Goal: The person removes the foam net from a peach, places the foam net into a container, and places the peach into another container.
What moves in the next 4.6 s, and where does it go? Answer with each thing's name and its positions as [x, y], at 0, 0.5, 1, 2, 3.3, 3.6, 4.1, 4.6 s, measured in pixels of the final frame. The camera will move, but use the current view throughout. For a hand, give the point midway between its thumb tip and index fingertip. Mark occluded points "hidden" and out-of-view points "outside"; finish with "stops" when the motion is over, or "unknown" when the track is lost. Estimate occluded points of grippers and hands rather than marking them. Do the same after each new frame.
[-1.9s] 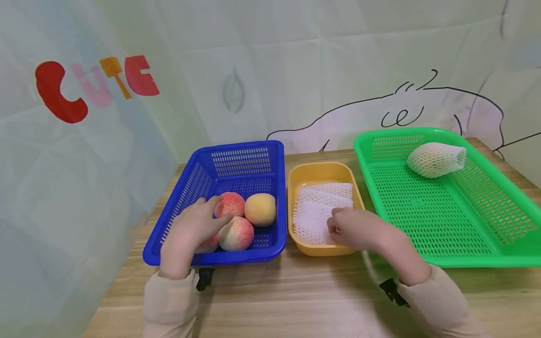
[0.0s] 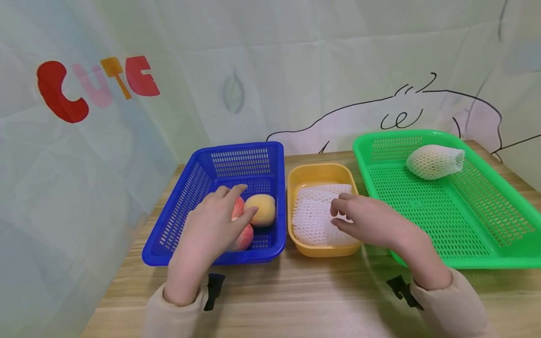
left hand: [240, 198] [259, 198] [270, 205] [279, 210] [282, 215] stops
right hand: [324, 222] [326, 219] [330, 216] [355, 219] [414, 193] [421, 185] [417, 171] [416, 158]

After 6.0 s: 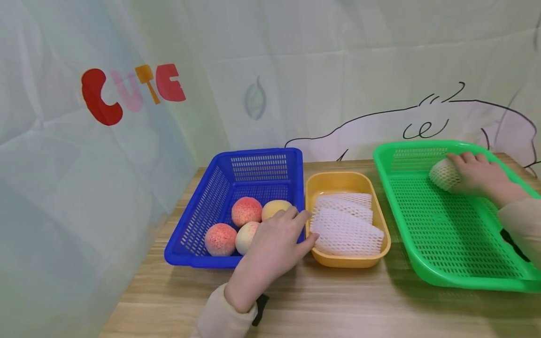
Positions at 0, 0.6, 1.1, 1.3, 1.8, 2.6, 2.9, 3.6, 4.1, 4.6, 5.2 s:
yellow peach: [451, 175] [450, 175] [449, 176] [449, 176] [448, 174] [447, 170] [449, 164] [447, 170] [451, 185] [436, 201] [387, 221]
white foam net: [451, 175] [449, 175] [447, 176] [448, 176] [447, 174] [444, 170] [446, 164] [443, 170] [448, 185] [433, 201] [386, 220]
right hand: [438, 171] [437, 170] [433, 173] [432, 173] [433, 174] [429, 169] [432, 165] [428, 172] [430, 183] [415, 202] [370, 218]

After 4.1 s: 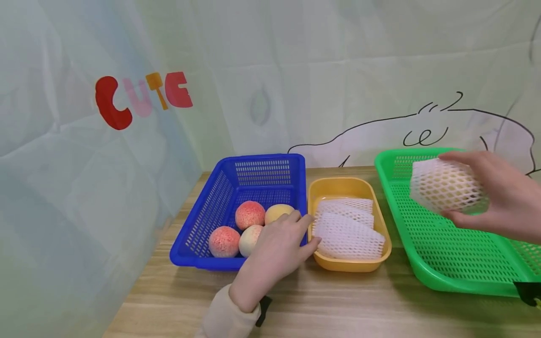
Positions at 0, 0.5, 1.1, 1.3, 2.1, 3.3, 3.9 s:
yellow peach: [449, 188] [434, 203] [388, 221] [374, 226] [356, 229] [342, 227] [332, 224]
white foam net: [445, 188] [431, 203] [386, 220] [371, 225] [351, 229] [345, 227] [348, 223]
left hand: [305, 228] [306, 229] [311, 228] [314, 228] [320, 232] [318, 228] [316, 223]
right hand: [429, 187] [415, 205] [371, 220] [357, 226] [342, 228] [338, 221] [344, 216]

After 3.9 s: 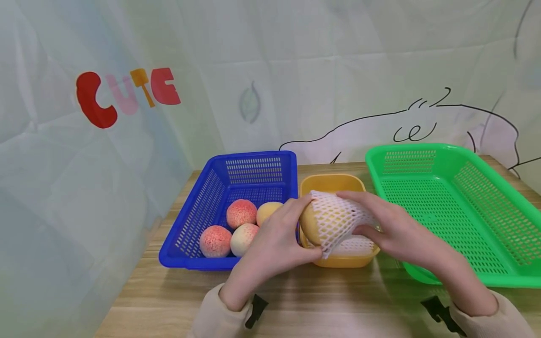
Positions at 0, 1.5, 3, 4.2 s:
yellow peach: [324, 222] [302, 209] [230, 190] hidden
white foam net: [339, 221] [340, 201] [323, 181] hidden
left hand: [307, 221] [290, 211] [219, 190] unknown
right hand: [335, 213] [349, 199] [332, 188] unknown

